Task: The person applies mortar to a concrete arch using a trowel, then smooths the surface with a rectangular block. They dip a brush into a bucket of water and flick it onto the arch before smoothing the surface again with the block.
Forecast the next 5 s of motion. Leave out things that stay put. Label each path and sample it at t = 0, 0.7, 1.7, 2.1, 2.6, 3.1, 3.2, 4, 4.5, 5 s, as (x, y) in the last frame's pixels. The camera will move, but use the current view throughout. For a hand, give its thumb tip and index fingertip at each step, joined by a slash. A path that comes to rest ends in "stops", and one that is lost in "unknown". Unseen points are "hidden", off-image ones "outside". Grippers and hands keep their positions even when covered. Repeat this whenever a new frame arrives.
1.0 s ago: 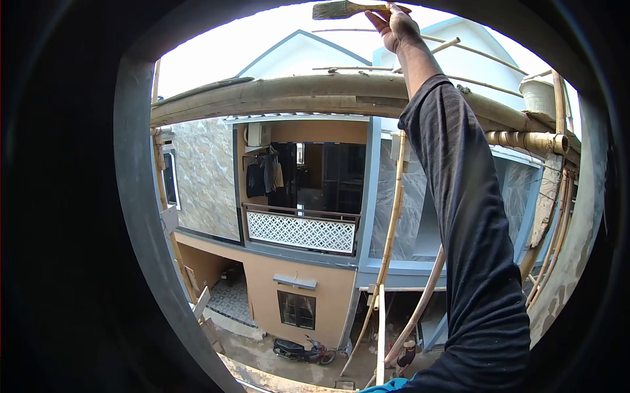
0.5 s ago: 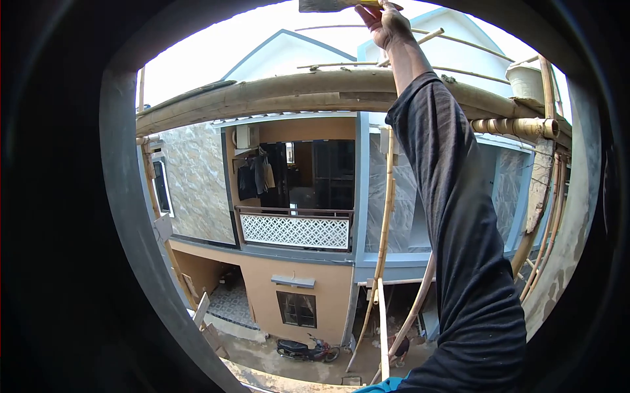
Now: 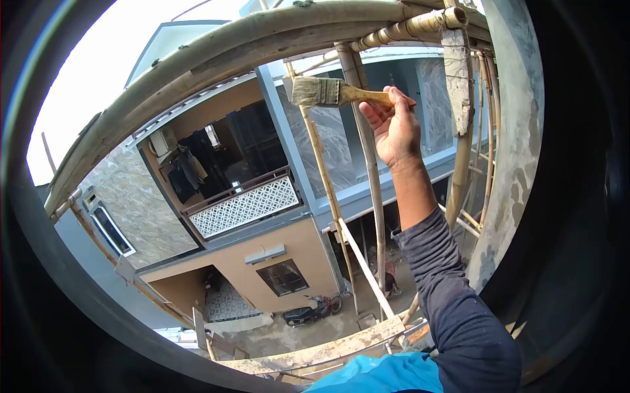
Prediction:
wooden-handled paintbrush: (344, 94) (454, 368) (465, 354) (425, 337) (313, 272) (92, 61) (92, 61) (98, 61) (86, 61) (76, 61)
left hand: (284, 391)/(281, 391) outside (325, 387)/(311, 385) (218, 345)/(195, 359) (83, 291)/(62, 304) (88, 291)/(70, 299) stops
right hand: (400, 125)/(393, 123) (458, 364)/(461, 365) (471, 353)/(470, 355) (448, 340)/(445, 343) (333, 250)/(329, 254) (117, 32)/(115, 38) (123, 11)/(112, 24) (110, 29)/(109, 34) (74, 52)/(71, 52) (90, 35)/(86, 39)

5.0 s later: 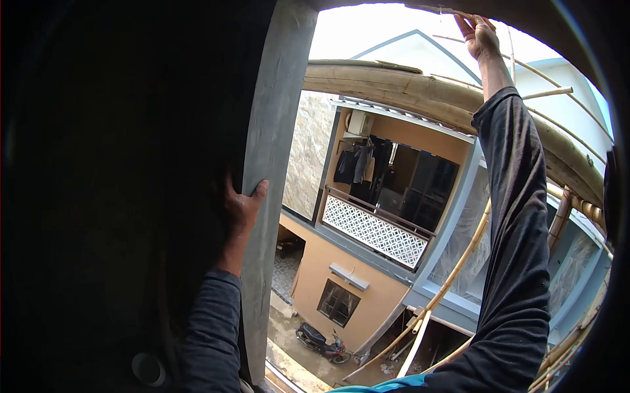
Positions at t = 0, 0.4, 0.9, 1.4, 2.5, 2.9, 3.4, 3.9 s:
wooden-handled paintbrush: (440, 10) (469, 16) (508, 30) (547, 52) hidden hidden hidden hidden
left hand: (266, 183)/(228, 163) (267, 182)/(231, 163) (262, 183)/(226, 165) (258, 180)/(224, 163) (300, 273)/(272, 260) outside/(354, 385) outside/(349, 391) (286, 334)/(248, 323)
right hand: (470, 9)/(462, 7) (419, 0)/(411, 0) (538, 42)/(530, 38) (572, 70)/(564, 64) unknown

